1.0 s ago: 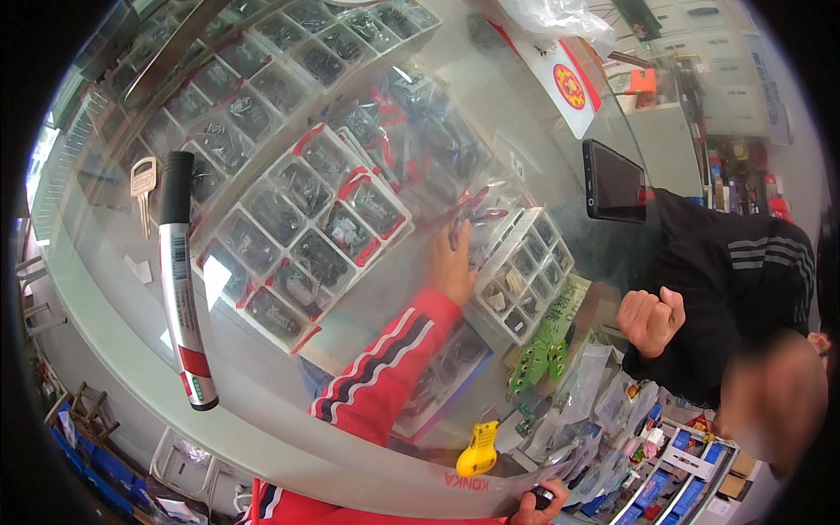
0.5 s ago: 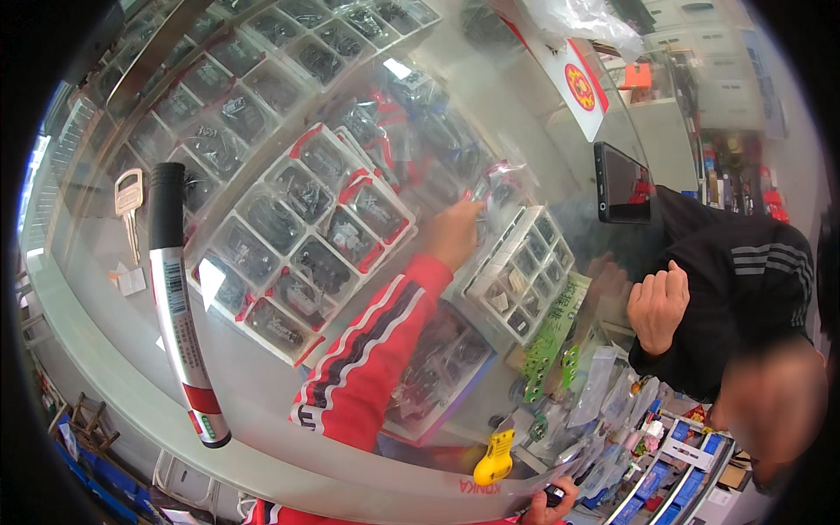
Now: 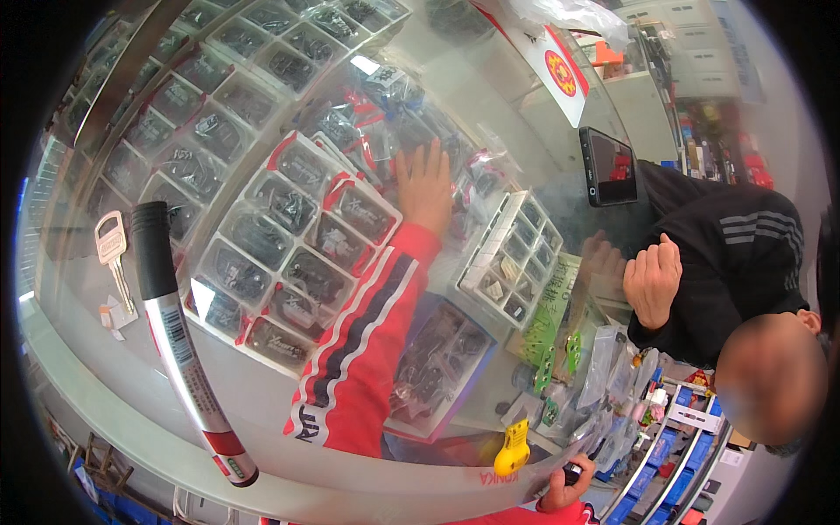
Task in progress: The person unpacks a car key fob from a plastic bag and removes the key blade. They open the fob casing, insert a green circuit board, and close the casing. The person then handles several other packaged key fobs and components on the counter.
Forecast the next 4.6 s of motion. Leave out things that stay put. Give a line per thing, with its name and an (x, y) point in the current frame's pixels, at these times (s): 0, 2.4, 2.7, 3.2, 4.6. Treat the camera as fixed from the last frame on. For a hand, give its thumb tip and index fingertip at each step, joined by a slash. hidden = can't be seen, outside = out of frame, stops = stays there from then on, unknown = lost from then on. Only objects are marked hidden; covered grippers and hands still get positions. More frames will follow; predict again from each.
black flip key fob: (571, 474) (557, 503) (553, 516) (634, 518) (606, 479)
left hand: (451, 189)/(443, 150) (555, 521)/(544, 502) outside/(539, 522) outside/(631, 519) (600, 501)/(635, 423)
right hand: (555, 473)/(568, 462) (558, 512)/(554, 497) outside/(548, 518) outside/(634, 510) (624, 473)/(608, 443)

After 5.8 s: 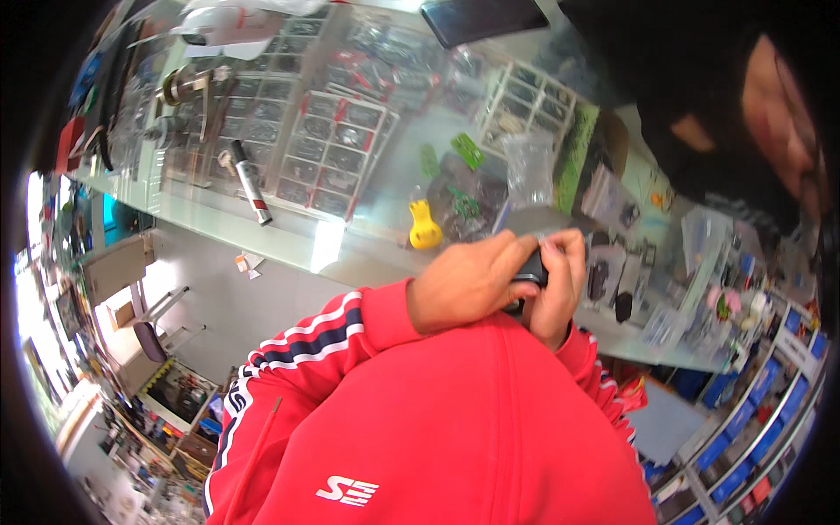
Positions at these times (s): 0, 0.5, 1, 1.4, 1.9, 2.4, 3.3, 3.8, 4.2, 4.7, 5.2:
black flip key fob: (529, 268) (520, 253) (513, 254) (510, 255) (506, 278) (573, 312) (607, 299) (604, 305) (599, 310) (623, 329) (638, 335)
left hand: (528, 295)/(532, 245) (520, 270)/(517, 236) (523, 263)/(514, 240) (516, 278)/(515, 234) (506, 295)/(516, 256) (566, 329)/(572, 291) (600, 313)/(599, 277) (603, 327)/(608, 290) (603, 329)/(600, 297) (625, 338)/(622, 302) (635, 349)/(638, 316)
right hand: (551, 245)/(542, 247) (540, 234)/(530, 238) (538, 233)/(525, 239) (537, 232)/(529, 233) (529, 265)/(526, 258) (589, 309)/(589, 295) (628, 301)/(623, 273) (616, 308)/(615, 287) (613, 310)/(611, 290) (620, 362)/(615, 295) (623, 357)/(634, 311)

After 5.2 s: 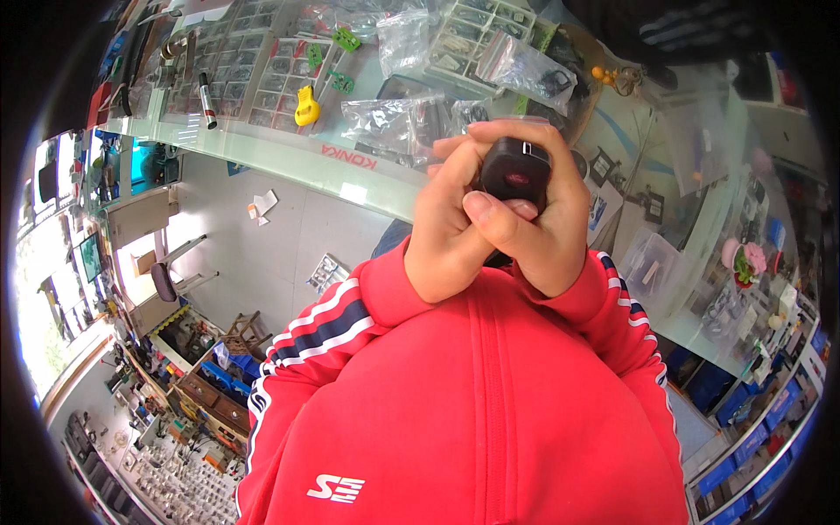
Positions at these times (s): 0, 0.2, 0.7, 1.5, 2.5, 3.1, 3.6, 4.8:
black flip key fob: (514, 176) (499, 173) (507, 177) (508, 173) (429, 190) (297, 192) (338, 212) (444, 204)
left hand: (524, 211)/(523, 157) (484, 157)/(523, 166) (504, 183)/(516, 164) (503, 190)/(521, 150) (419, 215)/(412, 159) (297, 206)/(295, 171) (327, 204)/(337, 198) (437, 218)/(441, 181)
right hand: (473, 199)/(480, 125) (537, 174)/(508, 103) (548, 126)/(503, 127) (572, 124)/(495, 124) (439, 141)/(423, 139) (303, 168)/(308, 151) (353, 189)/(335, 188) (452, 186)/(443, 191)

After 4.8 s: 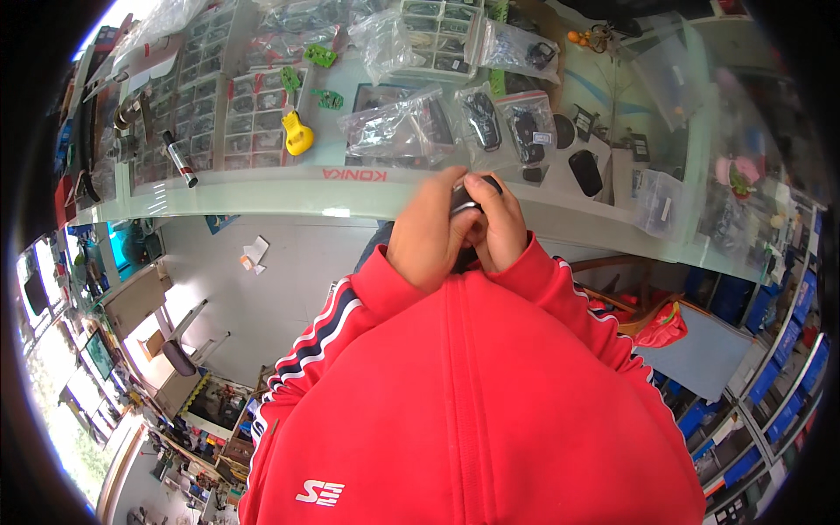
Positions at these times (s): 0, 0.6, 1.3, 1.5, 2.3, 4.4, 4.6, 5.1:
black flip key fob: (470, 197) (536, 173) (472, 192) (509, 193) (514, 166) (355, 69) (414, 93) (436, 303)
large clear bag with fob parts: (400, 129) (400, 129) (451, 118) (486, 133) (410, 118) hidden hidden (451, 119)
black key fob in small zip bag: (480, 122) (480, 122) (458, 145) (503, 152) (489, 147) (501, 154) stops
black key fob in red-striped zip bag: (528, 131) (528, 131) (474, 148) (482, 146) (522, 137) (530, 160) stops
empty clear plastic bag: (383, 46) (383, 46) (383, 46) (383, 46) (383, 46) (390, 45) (408, 42) (408, 42)
dark green circuit board: (328, 98) (328, 98) (328, 98) (328, 98) (328, 98) (293, 78) stops
left hand: (467, 212)/(460, 175) (434, 172)/(424, 119) (433, 146)/(438, 99) (466, 159)/(469, 113) (388, 115)/(396, 104) (265, 92)/(279, 75) (265, 119)/(276, 104) (356, 217)/(361, 208)
right hand: (474, 177)/(464, 185) (527, 149)/(530, 152) (469, 162)/(477, 163) (503, 170)/(516, 168) (533, 140)/(513, 137) (321, 74)/(358, 46) (390, 93)/(414, 57) (426, 275)/(420, 273)

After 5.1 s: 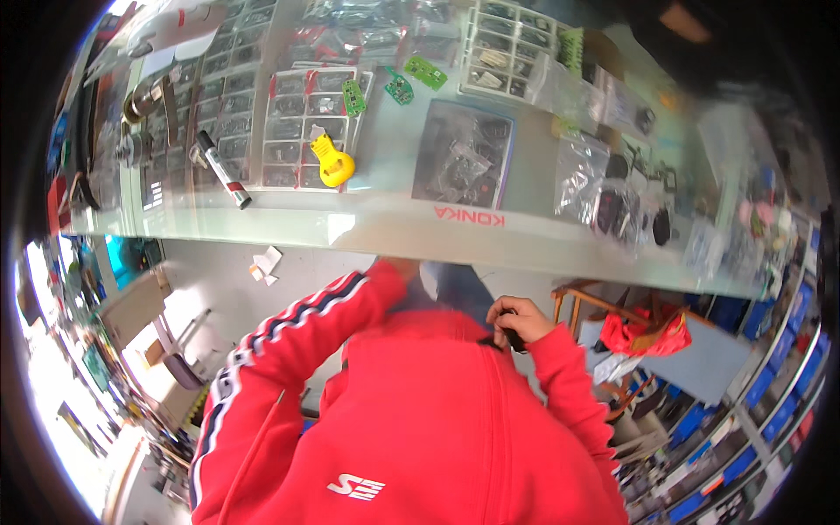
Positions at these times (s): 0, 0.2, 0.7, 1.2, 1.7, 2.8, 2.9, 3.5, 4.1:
black flip key fob: (513, 336) hidden hidden hidden hidden hidden hidden (591, 249) hidden
blue and pink box of key fobs: (463, 155) (462, 157) (425, 278) (227, 305) (212, 140) (258, 108) (257, 108) (270, 135) (270, 135)
yellow pry tool: (331, 161) (331, 161) (331, 161) (331, 161) (322, 137) (476, 213) (481, 213) (521, 213) (521, 213)
open fob shell with green board: hidden hidden hidden hidden hidden (606, 220) (606, 220) (588, 200) (573, 184)
left hand: (420, 243)/(425, 234) (419, 176)/(411, 165) (386, 288)/(382, 281) (205, 358)/(203, 340) (144, 218)/(150, 216) (181, 149)/(187, 144) (180, 149)/(187, 144) (284, 216)/(307, 183) (485, 227)/(513, 210)
right hand: (503, 309)/(495, 307) (513, 218)/(509, 215) (468, 284)/(472, 267) (304, 321)/(294, 286) (324, 168)/(312, 149) (468, 233)/(465, 217) (472, 232)/(470, 217) (579, 226)/(597, 217) (561, 191)/(584, 182)

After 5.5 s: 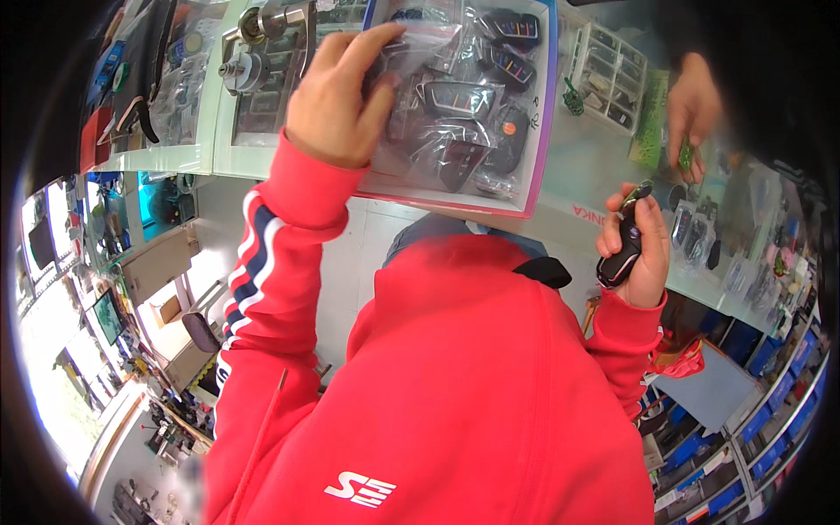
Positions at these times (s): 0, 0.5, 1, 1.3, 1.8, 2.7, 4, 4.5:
black flip key fob: (619, 255) (631, 252) (636, 252) (634, 251) (622, 239) (617, 192) (638, 207) (611, 239)
open fob shell with green board: (637, 197) (638, 195) (634, 198) (631, 199) (617, 186) (608, 137) (640, 151) (617, 181)
bagged silver-trimmed key fob: hidden hidden hidden hidden hidden (498, 54) (488, 5) (458, 53)
left hand: (388, 80)/(404, 36) (425, 153)/(414, 120) (429, 95)/(434, 57) (443, 134)/(436, 118) (472, 88)/(460, 26) (470, 116)/(476, 68) (466, 3)/outside (437, 17)/(440, 14)
right hand: (644, 203)/(626, 184) (645, 207)/(629, 179) (643, 209)/(625, 178) (640, 208)/(622, 181) (627, 194)/(611, 171) (618, 149)/(599, 130) (643, 162)/(626, 141) (621, 194)/(605, 169)

